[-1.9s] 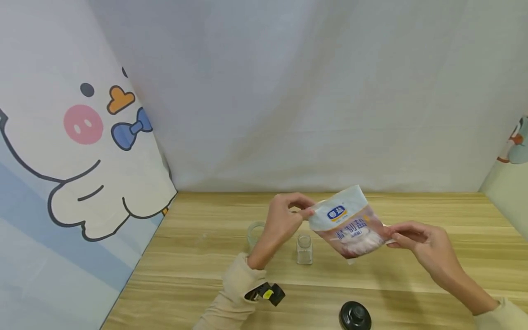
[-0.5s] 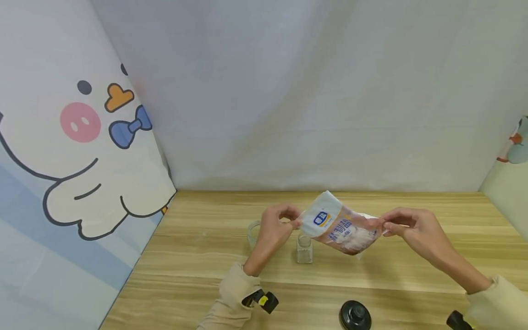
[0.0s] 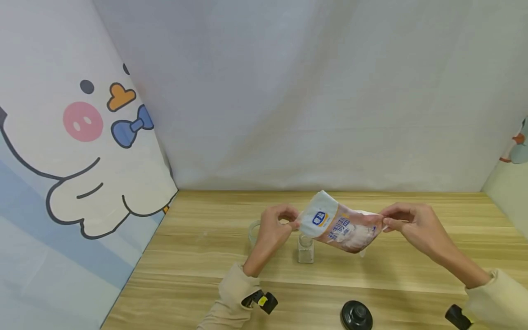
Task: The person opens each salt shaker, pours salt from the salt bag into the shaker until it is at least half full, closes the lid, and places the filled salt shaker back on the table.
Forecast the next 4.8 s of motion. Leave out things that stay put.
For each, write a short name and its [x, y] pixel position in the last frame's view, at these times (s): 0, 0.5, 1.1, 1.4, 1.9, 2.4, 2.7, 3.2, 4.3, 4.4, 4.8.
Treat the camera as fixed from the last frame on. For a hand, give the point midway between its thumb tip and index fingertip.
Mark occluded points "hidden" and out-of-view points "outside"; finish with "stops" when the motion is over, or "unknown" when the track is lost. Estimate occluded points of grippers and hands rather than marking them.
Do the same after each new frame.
right hand: [370, 216] [369, 212] [369, 210] [368, 209] [368, 208] stops

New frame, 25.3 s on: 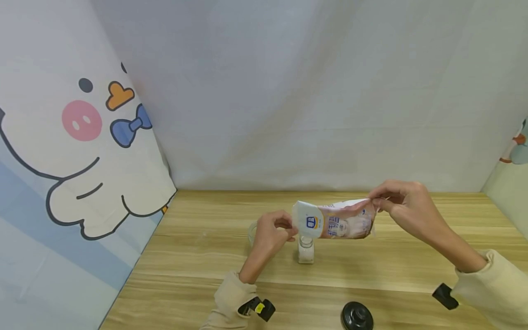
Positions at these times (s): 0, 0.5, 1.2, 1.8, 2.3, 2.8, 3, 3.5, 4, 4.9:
salt bag: [333, 220] [334, 220] [333, 220] [334, 220] [333, 220] [337, 219] [340, 221] [344, 227] [349, 231] [345, 235]
left hand: [291, 226] [292, 226] [291, 225] [292, 226] [292, 226] [294, 221] [295, 220] [300, 215] [314, 211] [313, 208]

